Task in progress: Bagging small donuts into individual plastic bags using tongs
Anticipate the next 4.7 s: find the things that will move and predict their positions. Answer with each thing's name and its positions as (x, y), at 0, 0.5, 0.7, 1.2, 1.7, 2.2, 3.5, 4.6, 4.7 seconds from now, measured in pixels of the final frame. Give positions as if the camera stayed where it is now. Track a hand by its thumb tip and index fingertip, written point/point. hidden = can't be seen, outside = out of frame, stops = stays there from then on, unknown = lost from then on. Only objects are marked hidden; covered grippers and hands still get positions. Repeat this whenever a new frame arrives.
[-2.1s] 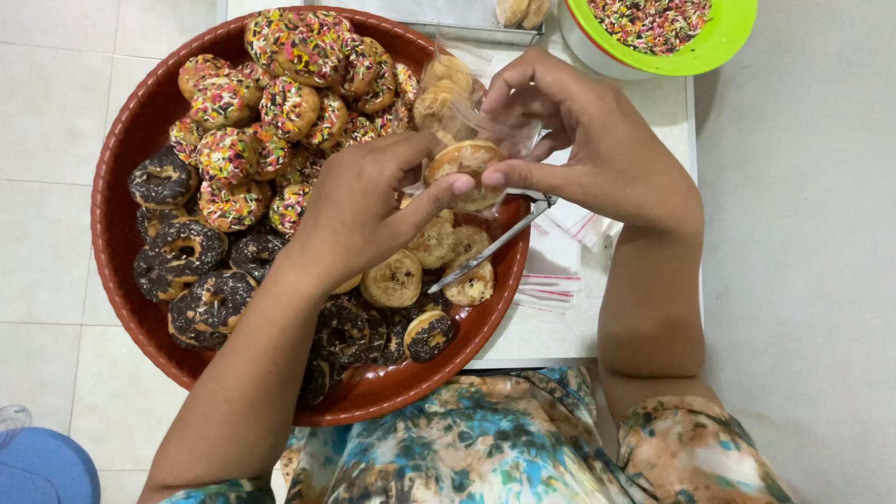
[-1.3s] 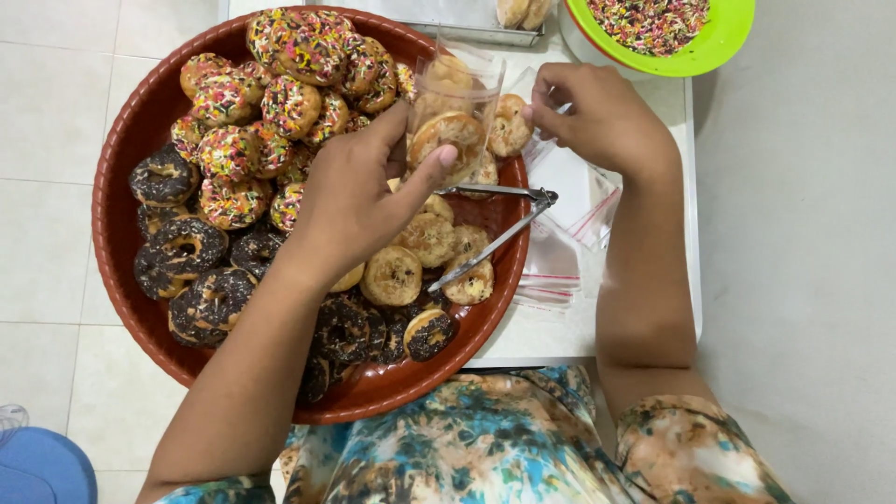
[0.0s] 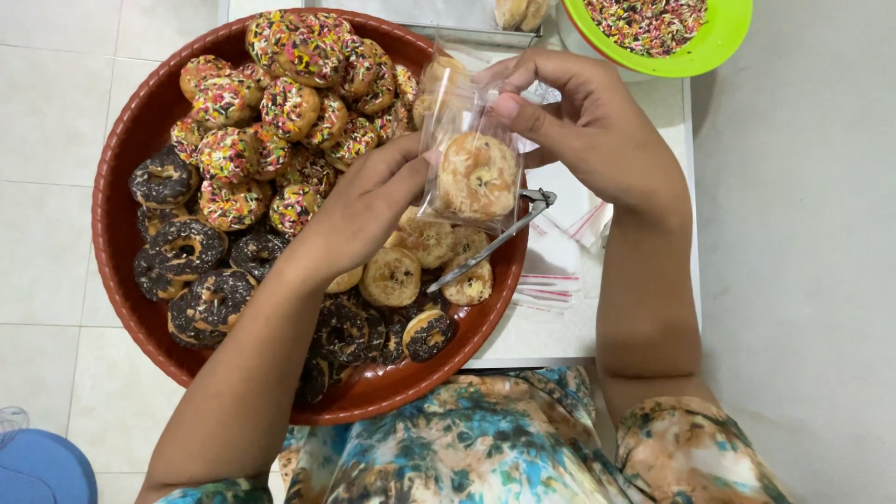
clear plastic bag of small plain donuts: (473, 157) (458, 155) (416, 114) (417, 113) (414, 110) (415, 115) (413, 109) stops
metal tongs: (500, 234) (500, 234) (500, 234) (480, 227) (545, 189) (511, 173) (506, 255) (463, 201) (464, 201)
small plain donut: (431, 245) (431, 245) (431, 245) (431, 245) (431, 245) (431, 245) (449, 262) stops
left hand: (437, 152)/(464, 158) (460, 177)/(457, 156) (420, 139)/(424, 114) (422, 136)/(423, 98) (416, 131)/(420, 103) (421, 134)/(422, 99) (417, 132)/(420, 92) stops
right hand: (497, 102)/(504, 109) (513, 107)/(498, 62) (510, 177)/(512, 100) (493, 266)/(482, 192) (569, 237)/(570, 159) (518, 213)/(543, 158) (517, 291)/(519, 227) (476, 217)/(478, 182) (475, 219)/(478, 182)

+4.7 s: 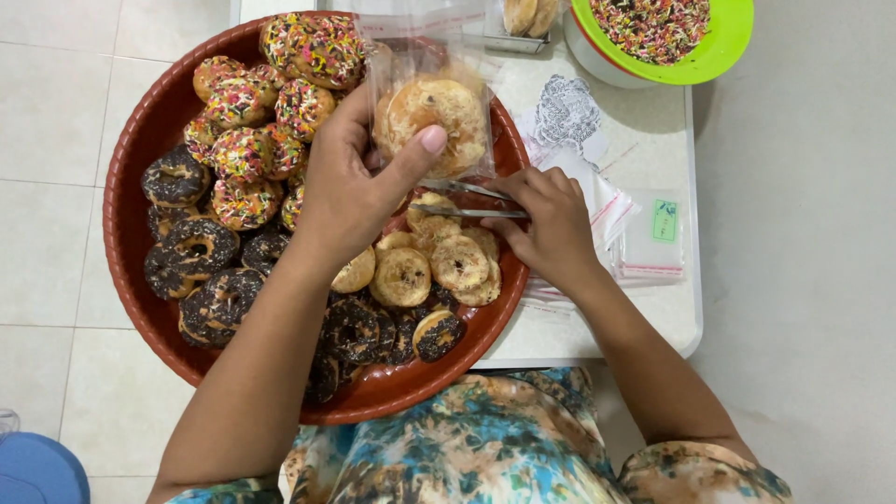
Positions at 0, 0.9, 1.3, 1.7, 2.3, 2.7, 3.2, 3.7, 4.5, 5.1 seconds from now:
clear plastic bag of small plain donuts: (431, 109) (464, 143) (474, 150) (550, 138) (554, 140) (514, 138) (497, 151) (497, 151) (507, 144) (507, 144)
metal tongs: (476, 202) (543, 87) (536, 96) (632, 115) (630, 127) (584, 120) (541, 113) (530, 113) (641, 104) (619, 122)
left hand: (440, 131)/(437, 90) (477, 175)/(460, 137) (491, 195)/(464, 125) (459, 169)/(447, 143) (457, 151)/(464, 137) (429, 162)/(436, 153) (434, 169)/(435, 155) (451, 162)/(460, 150) (388, 205)/(410, 143) (391, 178)/(400, 168)
right hand: (483, 219)/(487, 183) (522, 170)/(500, 103) (482, 193)/(478, 123) (544, 159)/(575, 124) (532, 159)/(573, 138) (493, 150)/(531, 141) (478, 176)/(520, 149) (481, 170)/(522, 150) (605, 154)/(625, 147) (591, 160)/(620, 153)

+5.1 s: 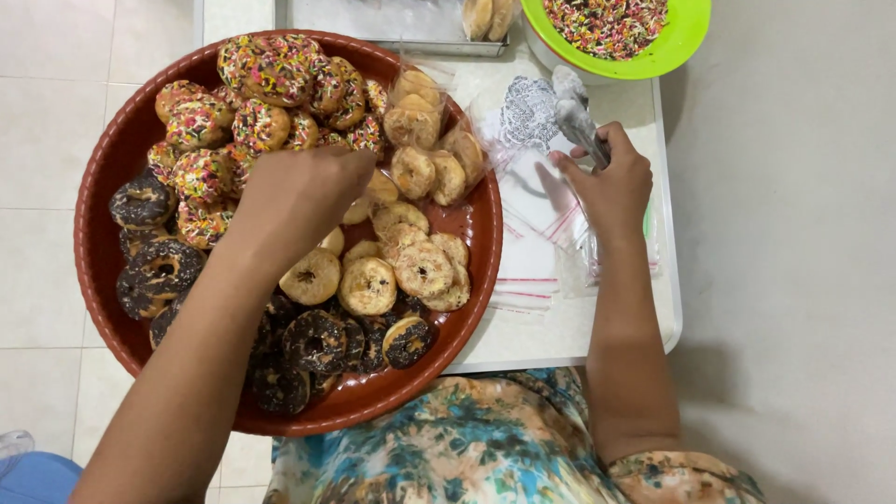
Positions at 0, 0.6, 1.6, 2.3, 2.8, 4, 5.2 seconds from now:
metal tongs: (578, 120) (563, 139) (563, 142) (636, 128) (406, 143) (534, 88) (537, 159)
empty clear plastic bag: hidden hidden hidden hidden (439, 210) (404, 157) (427, 176)
left hand: (351, 189)/(359, 178) (381, 140)/(364, 119) (346, 180)/(330, 174) (391, 215)/(348, 184) (409, 207)/(428, 229) (375, 173)/(416, 181) (398, 215)/(443, 193)
right hand: (556, 159)/(584, 151) (545, 183)/(579, 163) (563, 164)/(577, 173) (588, 119)/(597, 125) (417, 181)/(402, 149) (546, 114)/(546, 87) (548, 178)/(541, 156)

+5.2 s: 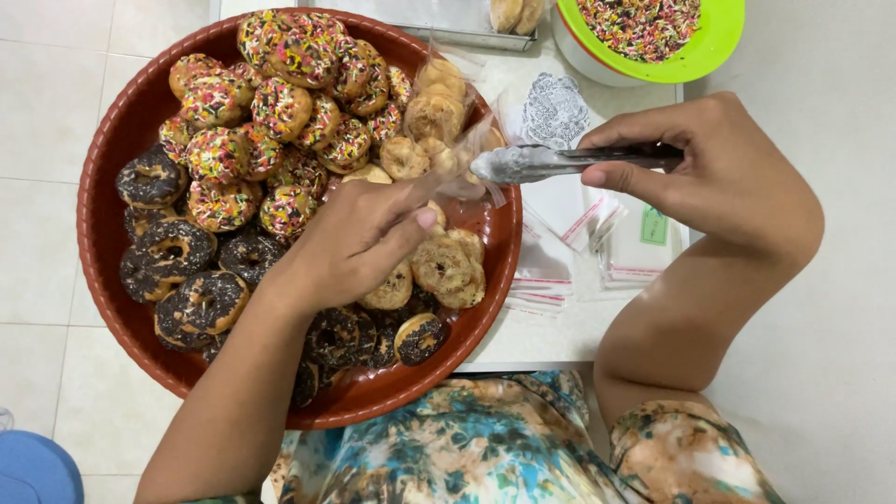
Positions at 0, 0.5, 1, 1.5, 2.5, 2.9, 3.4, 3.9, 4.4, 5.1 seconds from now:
metal tongs: (574, 160) (567, 169) (566, 174) (514, 199) (524, 185) (526, 178) stops
empty clear plastic bag: (465, 171) (465, 199) (455, 192) (475, 195) (481, 191) (499, 188) (487, 182) (483, 187) (481, 196) (486, 198)
left hand: (434, 210)/(478, 189) (422, 226)/(466, 220) (428, 211)/(467, 210) (444, 216)/(477, 197) (442, 202)/(459, 178) (441, 206)/(464, 180) (437, 200)/(438, 201) (430, 203)/(432, 209) (423, 211)/(414, 224) (423, 223)/(421, 224)
right hand: (586, 180)/(578, 157) (582, 191)/(573, 161) (581, 194)/(568, 162) (523, 225)/(508, 185) (539, 210)/(546, 167) (538, 199)/(548, 166) (542, 195)/(558, 163) (544, 192)/(553, 159) (542, 196)/(552, 163) (541, 198)/(552, 169)

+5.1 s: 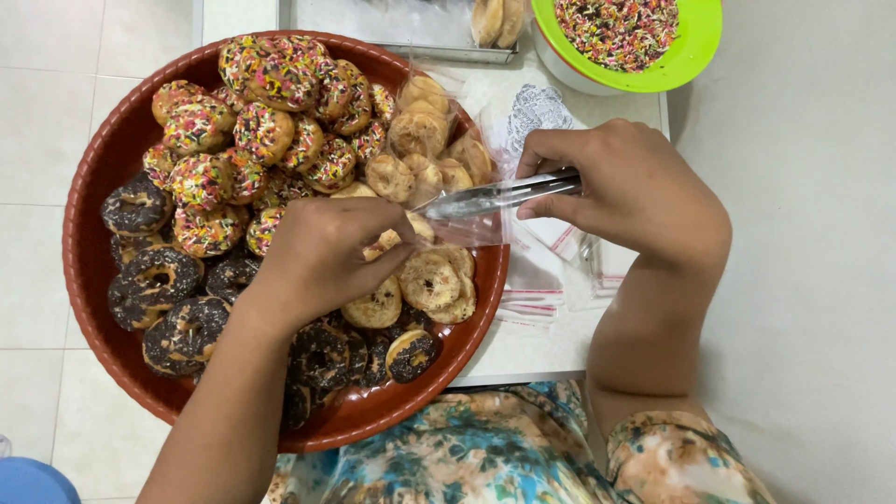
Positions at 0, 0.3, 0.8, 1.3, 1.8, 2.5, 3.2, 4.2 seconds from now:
metal tongs: (504, 193) (499, 192) (478, 201) (475, 193) (475, 199) (477, 197) (470, 187) (492, 159)
empty clear plastic bag: (469, 216) (468, 213) (453, 215) (443, 203) (445, 202) (449, 205) (441, 203) (440, 179)
left hand: (407, 243)/(404, 244) (429, 230)/(396, 210) (426, 219)/(415, 200) (416, 208)/(409, 201) (414, 204)/(409, 196) (418, 208)/(414, 196) (417, 205)/(406, 179) (384, 171)/(375, 196)
right hand: (524, 214)/(534, 184) (515, 211)/(527, 181) (497, 220)/(510, 189) (491, 211)/(502, 177) (485, 222)/(498, 163) (486, 213)/(489, 183) (488, 204)/(480, 167) (507, 185)/(522, 127)

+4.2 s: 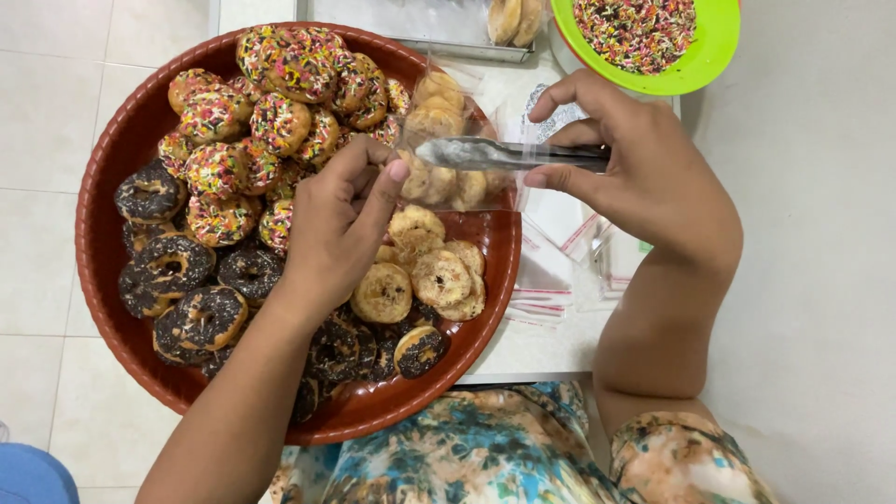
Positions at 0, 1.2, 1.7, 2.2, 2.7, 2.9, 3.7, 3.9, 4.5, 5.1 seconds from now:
metal tongs: (512, 155) (511, 167) (493, 200) (501, 184) (502, 186) (502, 183) (506, 182) (503, 189) (503, 192) (511, 184)
empty clear plastic bag: (459, 174) (469, 183) (462, 185) (461, 180) (455, 176) (448, 172) (447, 176) (448, 182) (465, 205) (458, 181)
left hand: (403, 164)/(393, 189) (415, 178)/(418, 200) (409, 171)/(410, 192) (421, 189)/(416, 164) (431, 193)/(425, 175) (429, 189)/(420, 175) (429, 195)/(417, 188) (438, 205)/(419, 193) (440, 214)/(433, 192) (429, 197)/(417, 188)
right hand: (526, 182)/(543, 124) (527, 187)/(538, 144) (504, 223)/(515, 174) (510, 207)/(525, 170) (512, 206)/(523, 164) (508, 205)/(530, 174) (512, 208)/(516, 177) (513, 213)/(518, 181) (510, 215)/(514, 185) (524, 208)/(526, 178)

